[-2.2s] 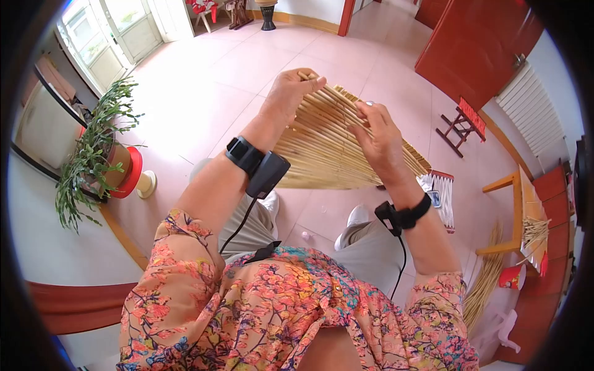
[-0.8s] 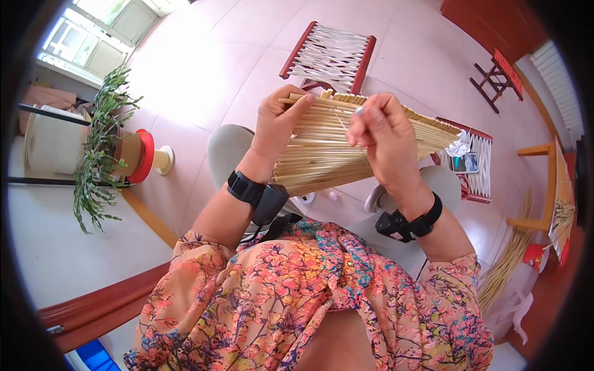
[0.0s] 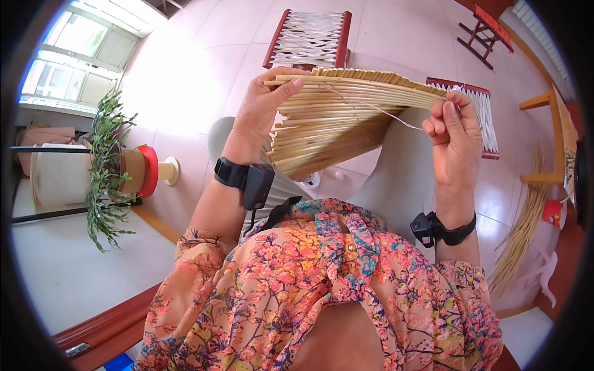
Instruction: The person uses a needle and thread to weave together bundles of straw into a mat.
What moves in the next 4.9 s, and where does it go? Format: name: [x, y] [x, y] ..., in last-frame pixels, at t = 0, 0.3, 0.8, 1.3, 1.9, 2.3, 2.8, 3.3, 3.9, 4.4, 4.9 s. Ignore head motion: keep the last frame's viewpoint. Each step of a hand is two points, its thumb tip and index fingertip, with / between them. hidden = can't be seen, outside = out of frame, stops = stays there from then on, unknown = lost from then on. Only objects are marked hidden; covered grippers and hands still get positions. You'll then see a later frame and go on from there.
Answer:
stitched straw mat: [339, 111] [343, 113] [346, 113] [347, 113] [346, 112] [340, 112] [339, 113] [339, 115] [325, 57] [283, 46] [168, 38]
needle with white thread: [442, 104] [440, 125] [447, 136] [461, 130] [358, 106] [343, 103] [340, 100] [343, 103] [335, 9] outside outside
left hand: [302, 81]/[306, 73] [311, 83]/[315, 76] [314, 86]/[310, 58] [313, 86]/[308, 54] [313, 82]/[311, 74] [313, 83]/[311, 77] [312, 83]/[310, 77] [318, 88]/[315, 81] outside unknown
right hand: [453, 99]/[448, 95] [445, 131]/[440, 128] [443, 146]/[442, 139] [459, 136]/[457, 128] [362, 104]/[357, 102] [349, 106]/[344, 110] [347, 104]/[341, 106] [346, 104]/[342, 107] [341, 6]/[337, 14] unknown

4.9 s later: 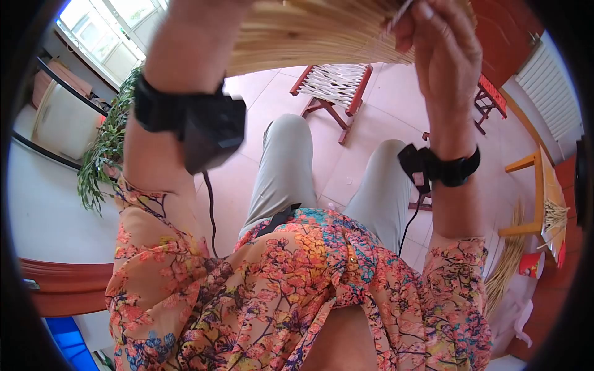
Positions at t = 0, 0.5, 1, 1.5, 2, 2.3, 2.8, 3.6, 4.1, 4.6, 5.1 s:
stitched straw mat: [325, 28] [332, 133] [329, 140] [337, 144] [341, 142] [340, 142] [342, 143] [342, 144] [339, 146] [338, 144] [340, 140]
needle with white thread: [403, 11] [354, 189] hidden hidden hidden hidden hidden hidden hidden hidden [373, 182]
left hand: outside [342, 189]/[346, 172] [328, 214]/[348, 168] [314, 205]/[346, 183] [314, 203]/[341, 181] [321, 201]/[343, 184] [327, 203]/[346, 179] [326, 202]/[347, 181] [327, 201]/[347, 182] [328, 204]/[354, 188] [338, 199]/[366, 184]
right hand: [416, 17]/outside [363, 186]/[356, 186] [354, 205]/[347, 206] [352, 213]/[347, 212] [355, 212]/[355, 212] [354, 214]/[353, 211] [354, 213]/[352, 210] [357, 209]/[353, 209] [358, 208]/[354, 209] [360, 206]/[358, 203] [389, 188]/[368, 189]

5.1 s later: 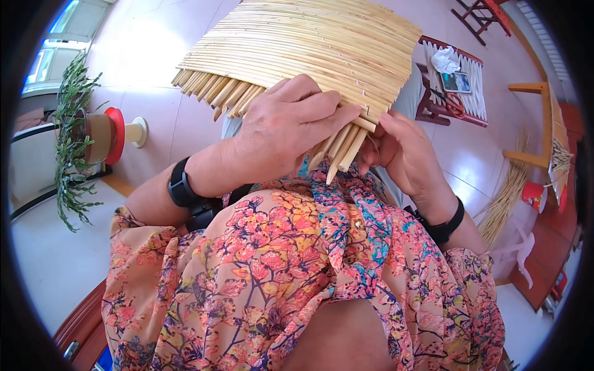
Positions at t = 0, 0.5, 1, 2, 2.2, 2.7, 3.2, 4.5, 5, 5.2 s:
stitched straw mat: [306, 48] [300, 43] [300, 44] [298, 53] [298, 48] [298, 53] [299, 54] hidden [302, 63] [302, 64]
needle with white thread: [366, 100] [381, 98] [382, 105] [464, 6] outside [470, 95] [451, 78] [383, 119] stops
left hand: [319, 130]/[356, 106] [333, 126]/[369, 98] [329, 135]/[369, 108] [333, 144]/[365, 123] [335, 142]/[366, 119] [334, 146]/[367, 117] [327, 142]/[355, 125] unknown
right hand: [390, 109]/[360, 111] [387, 102]/[373, 110] [407, 108]/[408, 102] [441, 17]/[434, 11] outside [499, 15]/[499, 23] [484, 32]/[469, 19] [412, 114]/[398, 104] [403, 121]/[396, 111] [403, 122]/[397, 113]

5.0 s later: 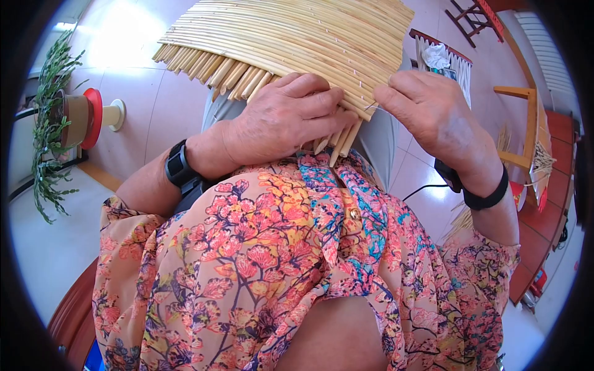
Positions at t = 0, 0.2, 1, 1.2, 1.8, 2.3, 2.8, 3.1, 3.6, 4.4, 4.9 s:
stitched straw mat: [292, 39] [293, 40] [290, 43] [288, 44] [289, 44] outside hidden hidden hidden hidden hidden
left hand: [319, 130]/[351, 112] [320, 131]/[354, 121] [320, 133]/[354, 123] stops
right hand: [396, 105]/[390, 95] [396, 107]/[391, 97] [386, 109]/[379, 98] stops

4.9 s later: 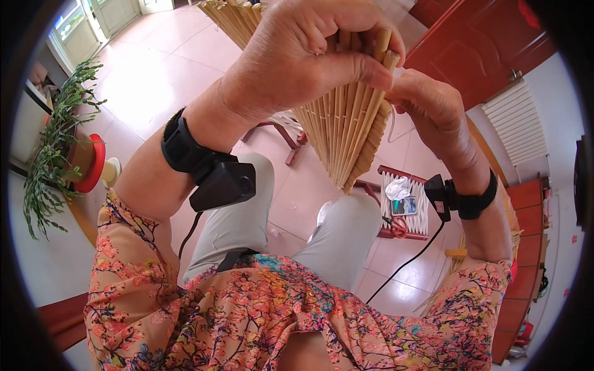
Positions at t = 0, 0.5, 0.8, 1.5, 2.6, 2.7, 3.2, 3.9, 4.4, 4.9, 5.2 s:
left hand: [391, 72]/[378, 59] [390, 80]/[384, 70] [396, 81]/[395, 73] [397, 80]/[393, 73] [396, 74]/[393, 64] [394, 76]/[390, 66] [387, 86]/[387, 77] [386, 88]/[380, 78] [390, 89]/[386, 79] [386, 87]/[382, 74] [388, 90]/[385, 73]
right hand: [397, 98]/[386, 91] [396, 103]/[385, 96] [390, 117]/[391, 92] [373, 112]/[401, 75] [376, 115]/[399, 84] [380, 120]/[396, 87] [374, 123]/[389, 99] [375, 125]/[386, 103] [374, 118]/[389, 97] stops

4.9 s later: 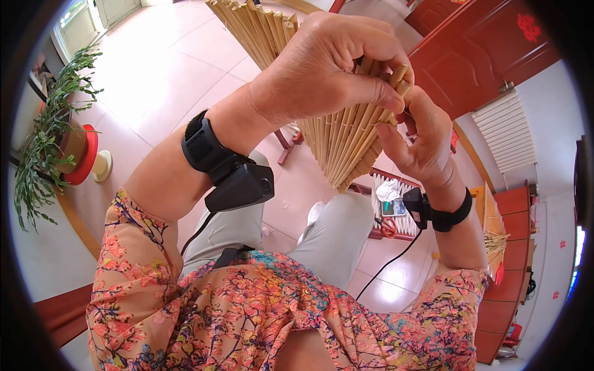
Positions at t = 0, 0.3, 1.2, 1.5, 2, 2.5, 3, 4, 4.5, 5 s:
stitched straw mat: [339, 119] [339, 121] [336, 113] [338, 110] [339, 105] [344, 110] [352, 104] [348, 90] [352, 87] [343, 80]
needle with white thread: hidden hidden [375, 118] [377, 118] [377, 107] [335, 161] [398, 124] [377, 133] [378, 123] [407, 116]
left hand: [398, 101]/[397, 88] [399, 104]/[399, 87] [394, 90]/[396, 81] [399, 91]/[400, 75] [393, 80]/[397, 73] [396, 85]/[397, 77] [387, 86]/[395, 74] [383, 59]/[384, 47] [385, 57]/[388, 44] [370, 49]/[372, 36]
right hand: [377, 124]/[394, 104] [377, 123]/[396, 104] [382, 118]/[400, 91] [388, 142]/[387, 117] [384, 135]/[383, 108] [329, 204]/[332, 200] [397, 140]/[389, 130] [397, 149]/[390, 146] [381, 136]/[376, 135] [398, 120]/[397, 115]

